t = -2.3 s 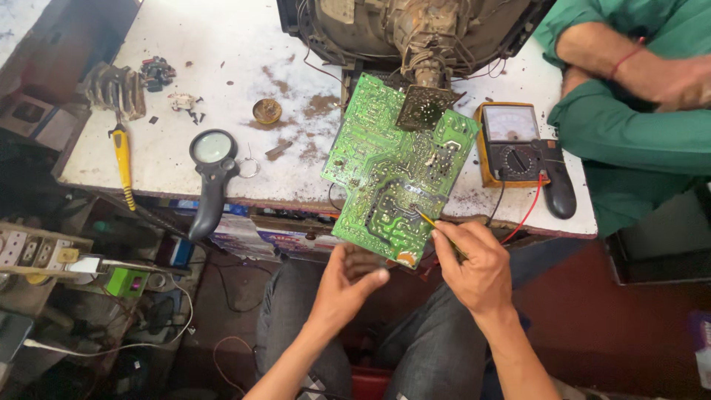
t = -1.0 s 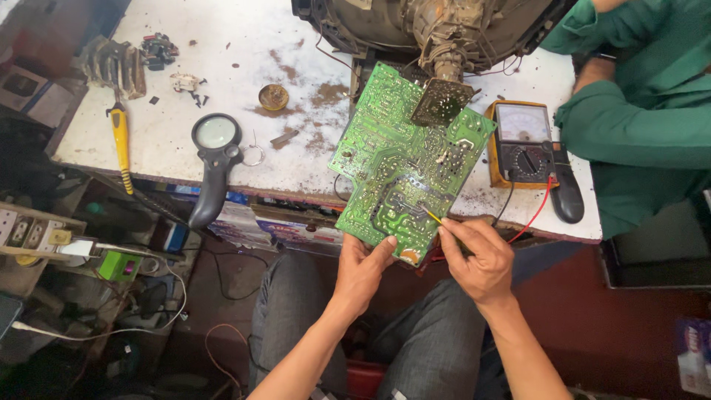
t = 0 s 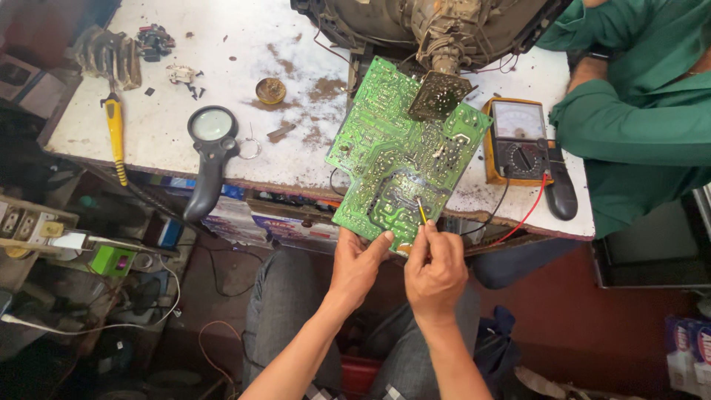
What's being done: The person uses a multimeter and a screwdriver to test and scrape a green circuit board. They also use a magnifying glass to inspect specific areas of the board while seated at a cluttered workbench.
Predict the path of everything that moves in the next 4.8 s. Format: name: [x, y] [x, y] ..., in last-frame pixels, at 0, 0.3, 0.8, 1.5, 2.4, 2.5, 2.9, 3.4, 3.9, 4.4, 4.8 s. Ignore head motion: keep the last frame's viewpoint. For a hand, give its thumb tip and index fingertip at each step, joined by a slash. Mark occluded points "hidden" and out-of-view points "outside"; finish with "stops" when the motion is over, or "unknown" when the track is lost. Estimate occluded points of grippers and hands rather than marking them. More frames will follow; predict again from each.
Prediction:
small yellow screwdriver: [423, 214] [422, 215] [451, 220] [433, 192] [429, 191] [428, 191] [440, 190] [410, 191] [349, 164] [302, 144] [302, 144]
yellow soldering iron: [114, 118] [114, 118] [114, 118] [114, 118] [114, 118] [114, 118] [114, 118] [114, 118] [112, 132] [123, 199] [444, 284]
left hand: [390, 232]/[376, 212] [389, 232]/[375, 210] [388, 233]/[376, 209] [387, 231]/[374, 209] [386, 230]/[372, 208] [385, 230]/[371, 209] [385, 230]/[370, 211] [380, 233]/[364, 213] [145, 168]/[124, 170] [149, 237]/[130, 247] [227, 226]/[199, 221]
right hand: [422, 229]/[426, 226] [419, 232]/[426, 226] [447, 219]/[451, 210] [459, 201]/[441, 191] [443, 198]/[444, 192] [442, 195]/[442, 190] [440, 196]/[440, 190] [419, 204]/[418, 189] [299, 151]/[309, 134] [199, 254]/[172, 220] [467, 276]/[451, 260]

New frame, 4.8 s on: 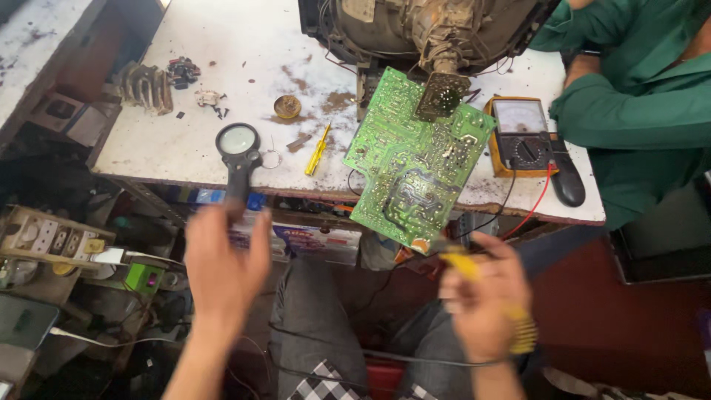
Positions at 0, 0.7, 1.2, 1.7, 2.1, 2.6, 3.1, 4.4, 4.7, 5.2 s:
yellow soldering iron: [467, 269] [519, 246] [520, 248] [521, 243] [523, 243] [526, 240] [533, 219] [527, 235] stops
black magnifying glass: [238, 164] [377, 236] [438, 237] stops
left hand: [263, 221]/[238, 217] [379, 260]/[371, 233] [438, 261]/[426, 243] stops
right hand: [488, 263]/[472, 249] [520, 240]/[517, 238] [525, 242]/[522, 242] [526, 240]/[521, 238] [527, 239]/[523, 236] [528, 232]/[526, 231] [534, 211]/[530, 213] [529, 231]/[527, 231] [525, 227]/[523, 227] [524, 227]/[525, 228]

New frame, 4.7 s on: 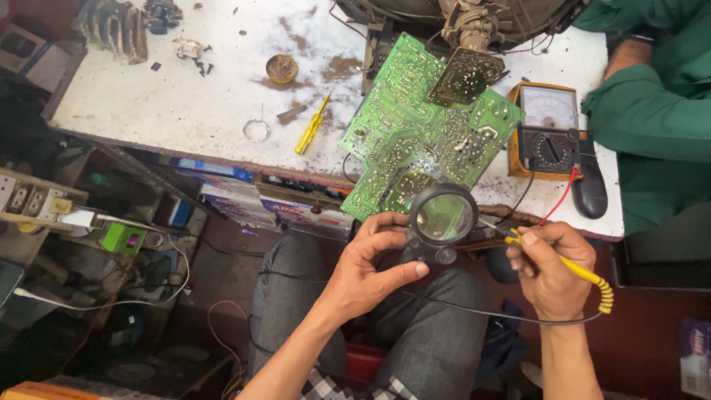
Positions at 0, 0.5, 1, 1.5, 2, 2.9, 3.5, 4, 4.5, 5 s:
yellow soldering iron: [528, 243] [528, 241] [509, 277] [495, 279] [495, 277] [502, 280] [499, 279] [495, 277] stops
right hand: [529, 235]/[527, 234] [529, 235]/[530, 236] [502, 268]/[509, 259] [486, 272]/[493, 262] [483, 273]/[490, 261] [491, 273]/[499, 263] [487, 271]/[494, 261] [483, 270]/[490, 260] [483, 271]/[493, 264] [482, 271]/[492, 266]

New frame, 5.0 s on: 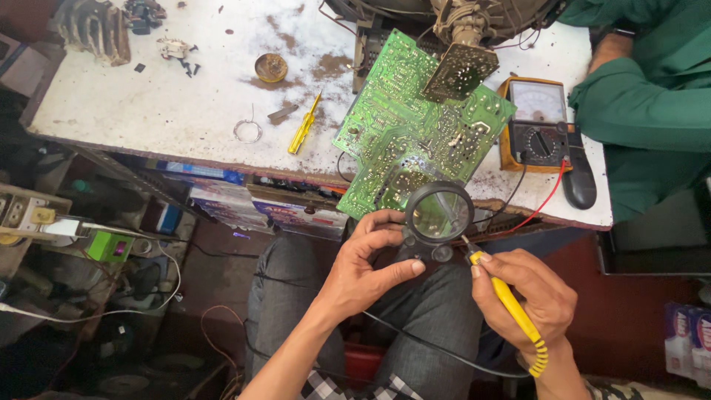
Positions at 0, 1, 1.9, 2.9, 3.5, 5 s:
yellow soldering iron: [490, 273] [475, 284] [478, 285] [479, 281] [479, 280] [491, 274]
right hand: [479, 264]/[489, 260] [479, 271]/[477, 280] [483, 269]/[480, 282] [473, 273]/[482, 270] [472, 272]/[482, 265] [483, 268]/[492, 261]

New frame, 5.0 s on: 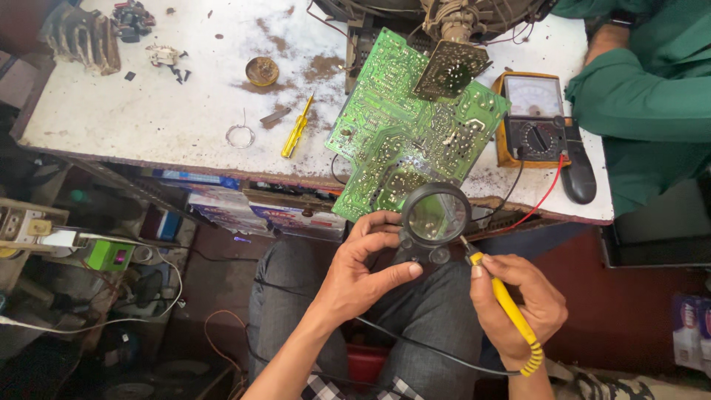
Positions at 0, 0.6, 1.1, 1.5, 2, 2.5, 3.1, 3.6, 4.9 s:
yellow soldering iron: [488, 274] [523, 240] [522, 236] [525, 238] [524, 242] [516, 251] [292, 235] [97, 103] [97, 103]
black magnifying glass: [421, 240] [419, 241] [420, 241] [420, 242] [420, 242] [418, 243] [204, 239] [116, 247] [171, 127]
left hand: [416, 273]/[412, 247] [414, 274]/[411, 246] [414, 274]/[410, 246] [413, 275]/[409, 247] [413, 274]/[409, 247] [412, 276]/[408, 247] [210, 270]/[207, 252] [132, 268]/[127, 259] [396, 224]/[392, 210]
right hand: [480, 268]/[489, 261] [513, 242]/[514, 228] [514, 238]/[514, 225] [514, 238]/[515, 225] [516, 242]/[516, 227] [509, 251]/[511, 236] [271, 244]/[281, 226] [153, 110]/[129, 86] [453, 198]/[454, 189]

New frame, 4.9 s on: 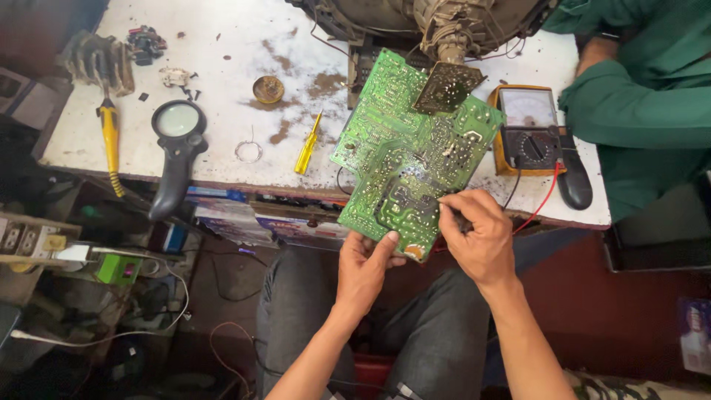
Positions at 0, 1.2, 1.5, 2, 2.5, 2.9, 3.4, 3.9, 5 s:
right hand: [445, 208]/[445, 199] [443, 202]/[437, 194] [446, 199]/[435, 194] [454, 190]/[432, 188] [451, 187]/[432, 188] [443, 211]/[444, 201] [435, 210]/[437, 201] stops

